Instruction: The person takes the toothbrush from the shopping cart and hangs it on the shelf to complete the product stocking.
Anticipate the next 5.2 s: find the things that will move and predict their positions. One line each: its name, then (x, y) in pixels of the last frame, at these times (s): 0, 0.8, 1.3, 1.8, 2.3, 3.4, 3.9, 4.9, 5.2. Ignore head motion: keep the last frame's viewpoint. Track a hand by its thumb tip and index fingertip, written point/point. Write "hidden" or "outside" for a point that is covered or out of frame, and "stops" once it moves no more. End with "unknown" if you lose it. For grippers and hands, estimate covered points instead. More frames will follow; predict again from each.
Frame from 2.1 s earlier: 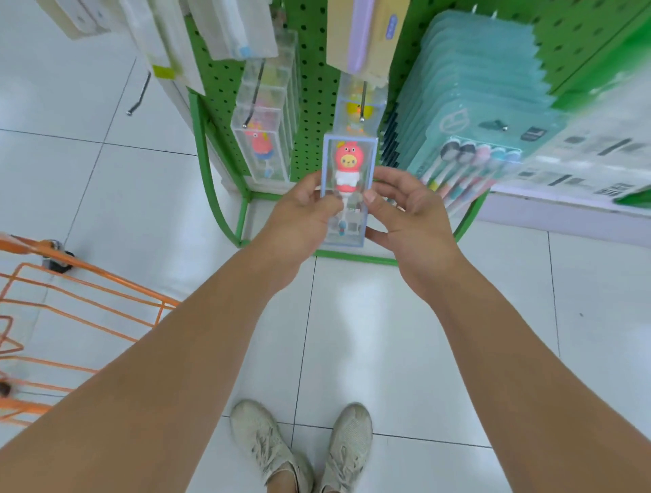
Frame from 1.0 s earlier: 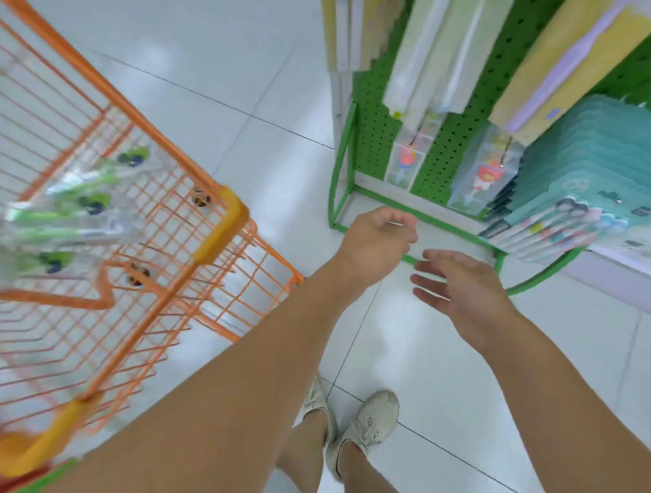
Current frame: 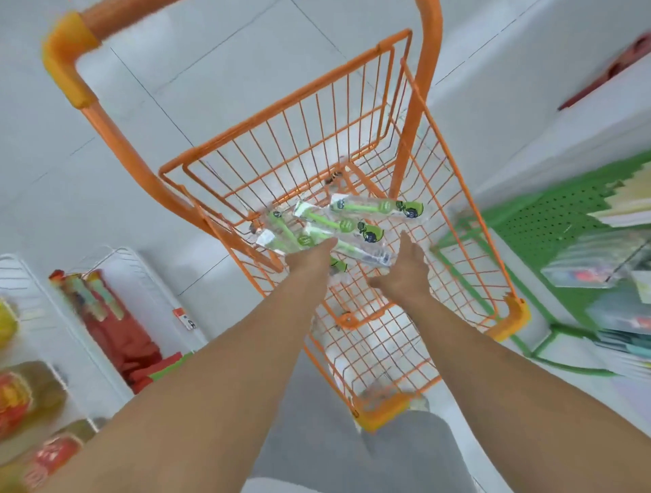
green toothbrush in clear box: (348, 246) (348, 246) (280, 202) (381, 151) (522, 275) (517, 265) (525, 262) (549, 227) (563, 217)
green toothbrush in clear box: (287, 250) (286, 251) (272, 242) (303, 186) (479, 223) (500, 238) (504, 235) (491, 238) (490, 254)
orange wire shopping cart: (341, 239) (308, 216) (461, 250) stops
left hand: (334, 233)/(298, 259) (293, 230)/(253, 234) (273, 222)/(248, 225) (333, 160)/(322, 152) (573, 245)/(526, 220) (529, 264)/(527, 243) (535, 259)/(528, 236) (525, 246)/(515, 239) (518, 253)/(516, 246)
right hand: (369, 279)/(407, 232) (428, 165)/(432, 180) (329, 231)/(331, 204) (419, 205)/(411, 209) (535, 335)/(497, 329) (555, 247)/(554, 246) (563, 246)/(563, 245) (562, 220)/(573, 213) (558, 231)/(556, 228)

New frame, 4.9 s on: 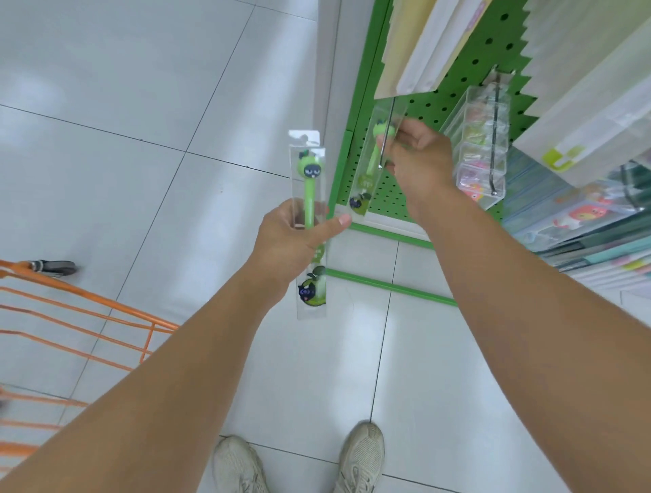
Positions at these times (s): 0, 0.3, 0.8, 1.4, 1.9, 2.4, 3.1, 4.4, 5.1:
green toothbrush in clear box: (371, 163) (380, 133) stops
green toothbrush in clear box: (309, 229) (325, 252) (355, 244) (364, 197) (375, 146) stops
green toothbrush in clear box: outside outside outside outside outside outside outside (385, 298) (368, 250)
green toothbrush in clear box: outside outside outside outside outside outside outside (314, 294) (328, 268)
left hand: (347, 213)/(332, 210) (346, 229)/(340, 220) (376, 248)/(376, 214) (362, 221)/(344, 196) (299, 265)/(306, 263) unknown
right hand: (377, 142)/(385, 126) (383, 161)/(381, 159) (377, 226)/(386, 203) (377, 184)/(384, 166) (349, 266)/(350, 259) unknown

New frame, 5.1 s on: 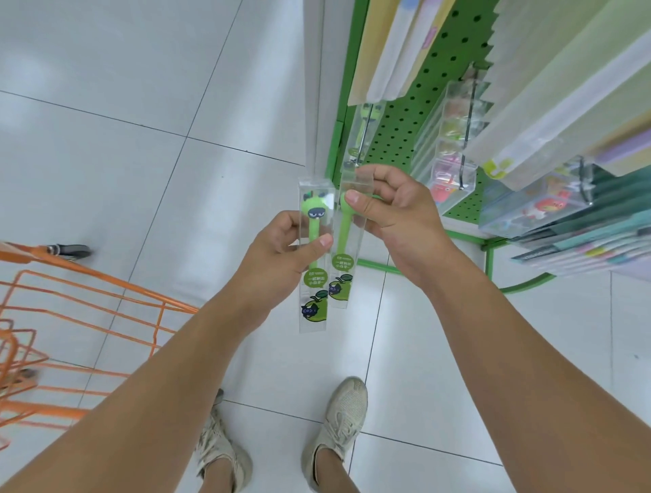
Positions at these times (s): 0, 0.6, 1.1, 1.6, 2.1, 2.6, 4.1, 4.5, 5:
green toothbrush in clear box: (347, 239) (345, 234) (348, 240) (346, 233) (349, 179) (359, 149) stops
green toothbrush in clear box: (315, 254) (319, 236) (318, 244) (317, 233) (316, 212) (321, 238) (353, 160) stops
left hand: (328, 235)/(323, 223) (331, 217)/(325, 203) (351, 228)/(332, 209) (350, 220)/(327, 204) (345, 203)/(320, 191) (349, 230)/(341, 210) (189, 170)/(188, 158) outside outside
right hand: (347, 197)/(354, 175) (341, 184)/(350, 167) (345, 188)/(352, 173) (369, 158)/(364, 160) (349, 175)/(369, 148) (373, 190)/(373, 177) (291, 232)/(293, 216) outside outside

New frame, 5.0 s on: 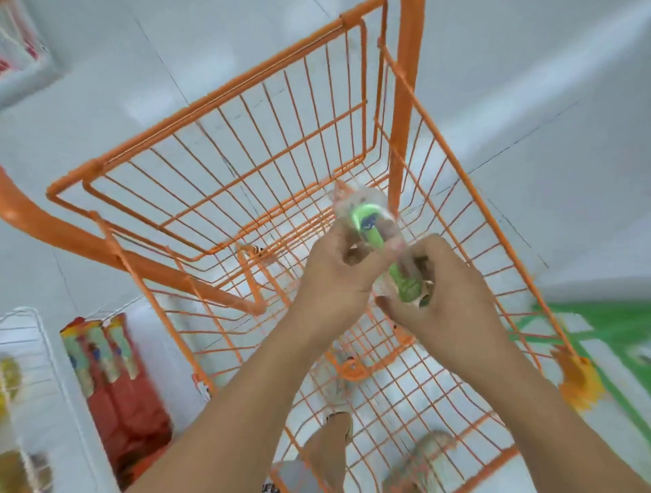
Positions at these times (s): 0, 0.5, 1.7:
green toothbrush in clear box: (384, 247) outside outside
left hand: (396, 243)/(389, 230) outside outside
right hand: (373, 303)/(395, 270) outside outside

